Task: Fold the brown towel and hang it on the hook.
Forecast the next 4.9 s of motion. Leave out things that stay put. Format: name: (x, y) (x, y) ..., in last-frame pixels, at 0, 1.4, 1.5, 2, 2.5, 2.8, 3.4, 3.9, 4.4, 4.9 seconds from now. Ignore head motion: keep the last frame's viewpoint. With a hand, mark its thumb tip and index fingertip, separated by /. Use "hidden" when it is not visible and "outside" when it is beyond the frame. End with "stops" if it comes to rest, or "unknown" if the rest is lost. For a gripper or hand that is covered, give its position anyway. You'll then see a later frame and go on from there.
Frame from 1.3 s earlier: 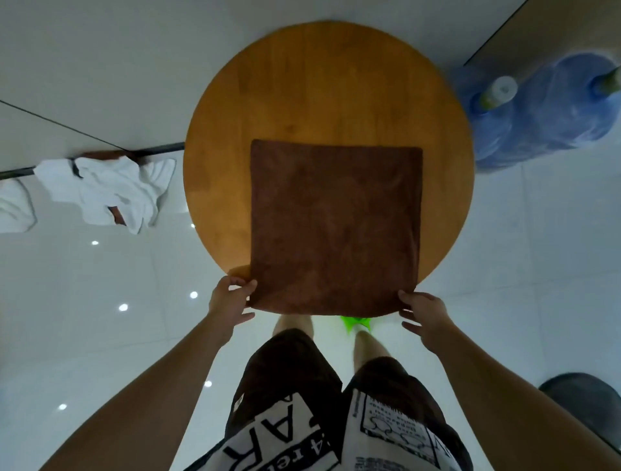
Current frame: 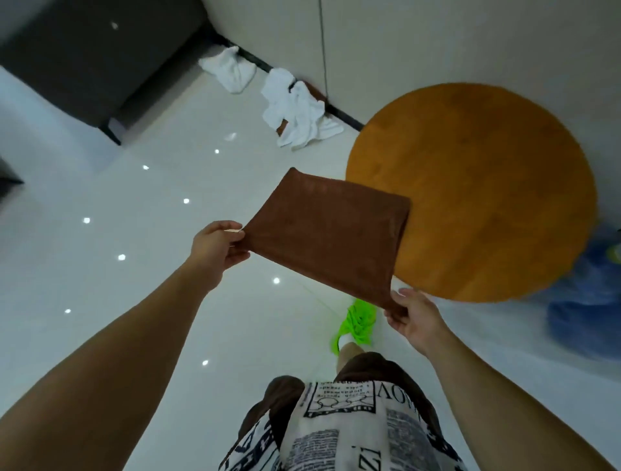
brown towel: (332, 235) outside outside outside hidden hidden hidden hidden hidden hidden
right hand: (390, 294)/(392, 292) outside outside unknown

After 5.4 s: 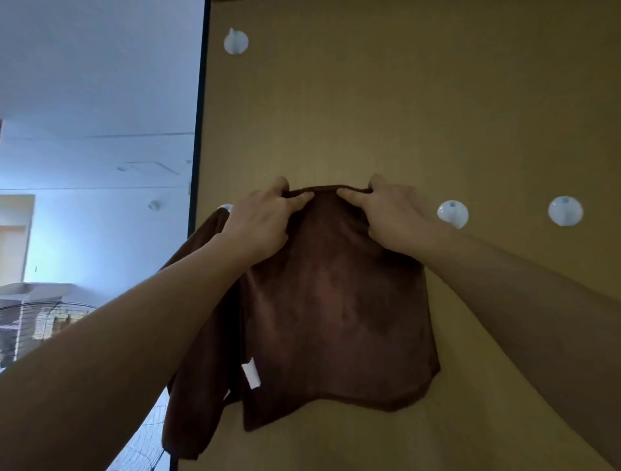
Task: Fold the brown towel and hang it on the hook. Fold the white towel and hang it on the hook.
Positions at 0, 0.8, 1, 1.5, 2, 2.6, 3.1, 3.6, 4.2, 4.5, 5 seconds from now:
brown towel: (335, 306) (323, 327) (328, 328) (321, 324) (318, 306) hidden hidden hidden hidden hidden hidden
left hand: (281, 218)/(312, 185) (307, 259)/(318, 254) (315, 270)/(321, 272) (306, 283)/(296, 280) (77, 333)/(87, 306) outside unknown
right hand: (368, 212)/(338, 183) (351, 260)/(348, 253) (348, 271)/(340, 277) (322, 280)/(339, 258) (173, 320)/(190, 285) outside unknown

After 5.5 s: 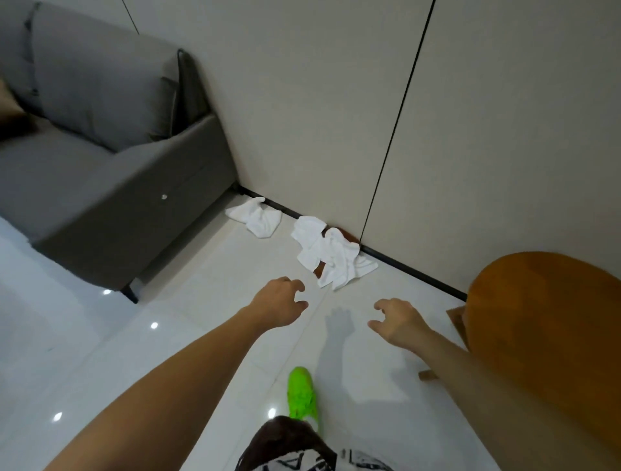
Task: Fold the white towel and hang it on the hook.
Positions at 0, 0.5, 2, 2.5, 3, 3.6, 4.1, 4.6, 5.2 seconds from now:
white towel: (343, 259) (343, 259) (336, 244) (333, 215) (342, 191) (416, 219) outside outside outside
left hand: (306, 300)/(300, 286) (294, 243)/(290, 240) (309, 283)/(307, 284) (316, 213)/(314, 214) (345, 157)/(345, 137) (600, 73)/(609, 86) outside outside outside
right hand: (367, 321)/(377, 305) (347, 263)/(354, 260) (329, 278)/(332, 282) (339, 211)/(342, 212) (360, 130)/(359, 135) (609, 95)/(595, 86) unknown

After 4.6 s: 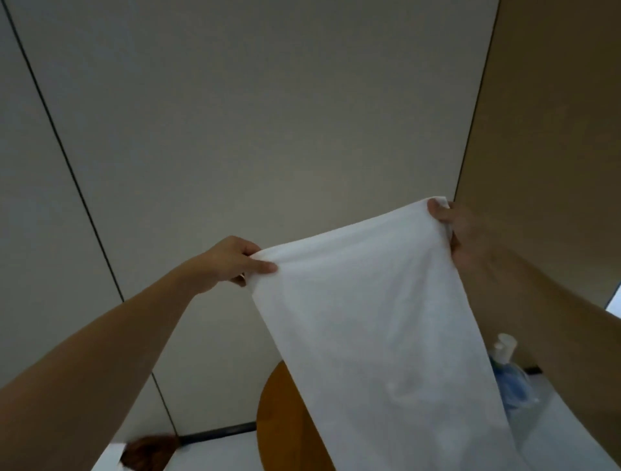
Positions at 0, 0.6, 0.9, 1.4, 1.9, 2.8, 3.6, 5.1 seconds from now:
white towel: (388, 345) (321, 238) (325, 231) (364, 360) (373, 446) (340, 420) (342, 435) hidden
left hand: (276, 268)/(267, 269) (261, 158)/(262, 159) (276, 185)/(280, 185) (303, 347)/(298, 345) (305, 418)/(304, 417) (287, 375)/(283, 383) outside unknown
right hand: (425, 198)/(423, 205) (386, 147)/(386, 149) (388, 180)/(388, 185) (418, 330)/(418, 336) (421, 385)/(431, 393) (369, 361)/(371, 367) outside unknown

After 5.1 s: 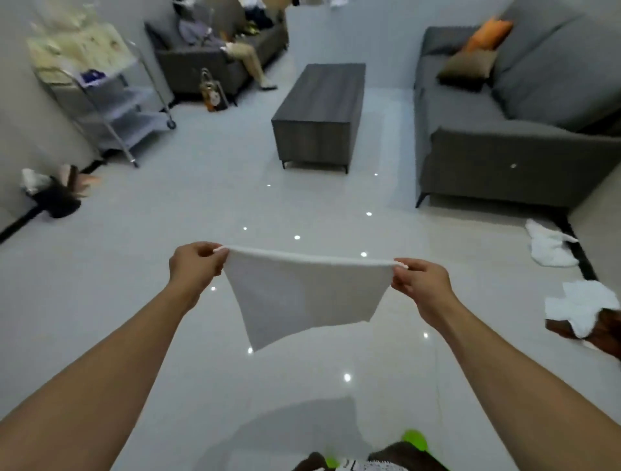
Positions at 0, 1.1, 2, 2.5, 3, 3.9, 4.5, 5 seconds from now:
white towel: (306, 293) outside outside outside outside hidden hidden hidden
left hand: (227, 250)/(225, 250) outside outside outside outside unknown
right hand: (394, 273)/(392, 265) outside outside outside outside unknown

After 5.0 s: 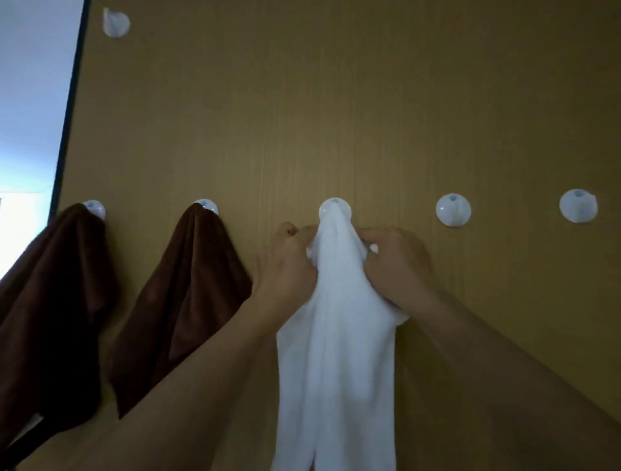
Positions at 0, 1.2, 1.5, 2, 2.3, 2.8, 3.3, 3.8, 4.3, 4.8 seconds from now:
white towel: (338, 345) (345, 396) (310, 367) hidden hidden hidden hidden hidden hidden hidden
left hand: (315, 252)/(319, 237) (277, 314)/(273, 307) (58, 369)/(82, 339) unknown
right hand: (365, 246)/(355, 257) (317, 285)/(348, 247) (107, 359)/(162, 295) unknown

